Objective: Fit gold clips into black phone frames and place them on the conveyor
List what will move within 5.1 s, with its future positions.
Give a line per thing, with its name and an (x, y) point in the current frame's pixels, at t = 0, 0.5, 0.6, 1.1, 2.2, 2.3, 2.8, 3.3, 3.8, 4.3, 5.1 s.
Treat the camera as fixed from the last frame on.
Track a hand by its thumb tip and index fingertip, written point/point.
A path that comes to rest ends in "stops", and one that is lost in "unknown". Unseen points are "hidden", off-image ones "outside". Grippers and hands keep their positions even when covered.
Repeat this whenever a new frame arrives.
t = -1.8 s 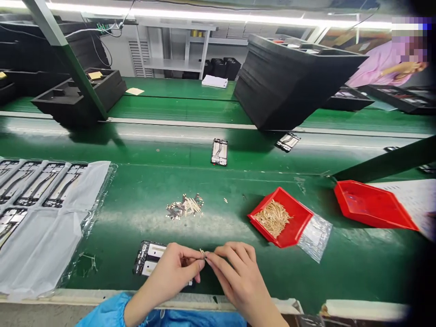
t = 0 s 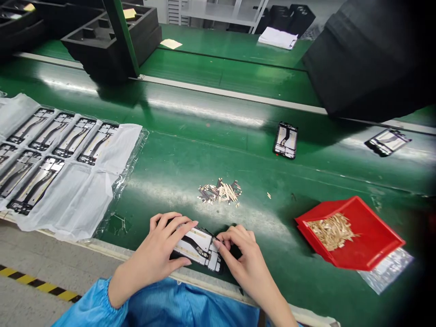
black phone frame: (193, 247) (192, 246) (192, 247) (194, 246) (194, 246) (194, 246) (207, 263) (217, 275) (219, 281) (226, 262) (256, 276)
left hand: (185, 261)/(197, 225) (185, 262)/(197, 225) (185, 262)/(197, 224) (187, 260)/(201, 225) (187, 260)/(201, 229) (187, 261)/(201, 229) (195, 270)/(202, 250) (202, 279)/(213, 240) (210, 296)/(218, 238) (197, 240)/(203, 243) (186, 233)/(180, 205)
right hand: (216, 240)/(218, 248) (216, 240)/(218, 246) (217, 241)/(218, 245) (219, 241)/(219, 245) (218, 240)/(218, 244) (218, 241)/(217, 244) (223, 252)/(219, 252) (231, 247)/(226, 251) (237, 250)/(233, 251) (232, 257)/(230, 259) (229, 219)/(223, 218)

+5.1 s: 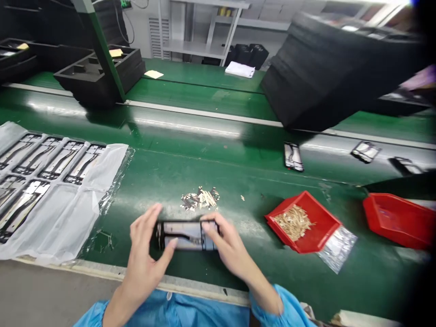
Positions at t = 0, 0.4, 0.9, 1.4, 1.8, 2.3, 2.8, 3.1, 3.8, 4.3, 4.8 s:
black phone frame: (188, 235) (259, 154) stops
black phone frame: (22, 209) (22, 209) (24, 204) (10, 205) (144, 251) (179, 258) stops
thin black and gold clip: hidden hidden hidden hidden hidden (186, 205) (184, 209) (185, 208) (191, 221) (222, 250) (224, 248)
left hand: (169, 237)/(163, 212) (141, 236)/(139, 220) (38, 203)/(15, 206) (2, 204)/(3, 205) (140, 237)/(146, 234) (181, 207)/(180, 208) (179, 200)/(181, 211) (180, 202)/(184, 205) (195, 223)/(195, 223) (224, 256)/(224, 275) (224, 259)/(225, 250)
right hand: (206, 220)/(202, 221) (224, 160)/(233, 151) (211, 171)/(212, 165) (213, 174)/(211, 171) (201, 200)/(201, 202) (192, 206)/(192, 210) (190, 210)/(186, 212) (189, 210)/(186, 213) (312, 232)/(307, 227) (235, 261)/(226, 253) (296, 239)/(293, 229)

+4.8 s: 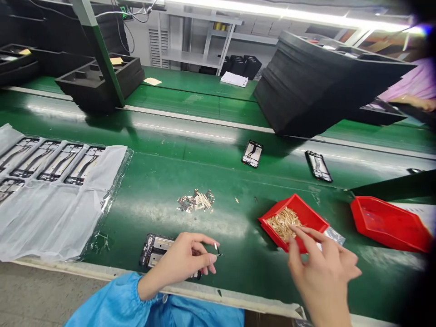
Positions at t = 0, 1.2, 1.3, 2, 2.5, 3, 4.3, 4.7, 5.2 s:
black phone frame: (170, 255) (169, 256) (169, 256) (170, 254) (174, 256) (177, 257) (169, 246) (167, 253) (167, 256)
thin black and gold clip: (217, 249) (186, 244) (186, 245) hidden hidden hidden hidden hidden hidden
left hand: (217, 260)/(219, 252) (169, 276)/(173, 242) (169, 276)/(173, 243) (172, 276)/(179, 241) (176, 272)/(181, 240) (179, 277)/(182, 228) (168, 250)/(171, 261) (171, 245)/(178, 242) (172, 248)/(180, 245)
right hand: (286, 239)/(283, 230) (190, 246)/(190, 252) (191, 246)/(191, 253) (193, 248)/(193, 236) (195, 247)/(195, 249) (200, 245)/(196, 239) (195, 256)/(196, 259) (194, 257)/(190, 242) (193, 249)/(191, 247)

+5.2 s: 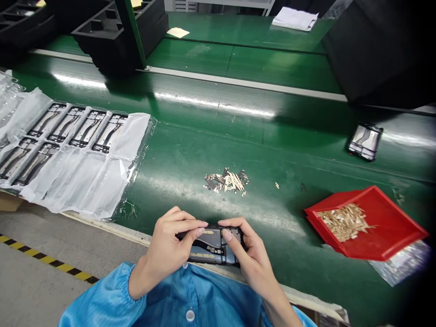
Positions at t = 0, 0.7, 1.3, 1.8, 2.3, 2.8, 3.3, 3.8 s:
black phone frame: (210, 244) (211, 247) (340, 118) stops
black phone frame: (110, 133) (110, 133) (110, 133) (108, 136) (101, 127) (206, 235) stops
left hand: (200, 226)/(209, 225) (196, 225)/(205, 223) (181, 220)/(186, 227) (111, 140)/(104, 140) (88, 133)/(93, 132) (201, 206)/(204, 200) (209, 184)/(206, 197) (212, 197)/(220, 187)
right hand: (225, 231)/(220, 228) (220, 218)/(219, 233) (264, 139)/(278, 131) (255, 148)/(255, 143) (226, 175)/(225, 179) (226, 185)/(226, 190) (219, 195)/(215, 199) (220, 197)/(215, 202)

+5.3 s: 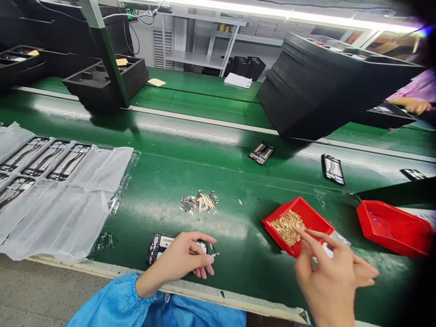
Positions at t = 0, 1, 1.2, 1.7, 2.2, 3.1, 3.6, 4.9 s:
black phone frame: (177, 252) (174, 252) (174, 252) (174, 251) (184, 254) (180, 252) (182, 245) (211, 124)
thin black and gold clip: (214, 251) (190, 240) (191, 241) (191, 238) hidden hidden hidden hidden
left hand: (217, 262)/(218, 246) (172, 273)/(181, 237) (171, 274)/(180, 240) (174, 270)/(177, 248) (176, 274)/(177, 255) (190, 259)/(189, 235) (180, 246)/(182, 249) (131, 223)/(125, 206)
right hand: (305, 244)/(297, 233) (196, 244)/(197, 249) (196, 245)/(196, 249) (200, 247)/(198, 235) (206, 247)/(202, 248) (212, 248)/(207, 248) (210, 255)/(208, 257) (222, 162)/(226, 157)

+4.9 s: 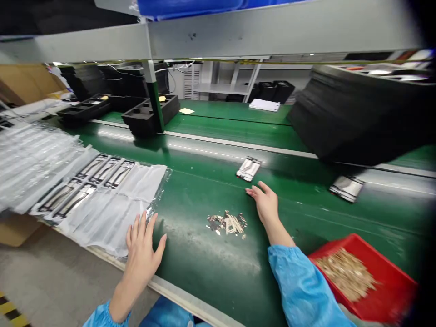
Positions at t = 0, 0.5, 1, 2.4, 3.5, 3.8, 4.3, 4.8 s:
black phone frame: (75, 201) (76, 201) (76, 203) (212, 285) stops
thin black and gold clip: hidden hidden hidden (211, 237) (236, 276) (241, 282) (245, 282) (223, 272)
left hand: (162, 234)/(158, 217) (83, 205)/(83, 200) (86, 200)/(69, 204) (206, 226)/(207, 241) (238, 278)/(236, 285) (236, 291)/(225, 297) (250, 296)/(246, 280) (222, 287)/(214, 250)

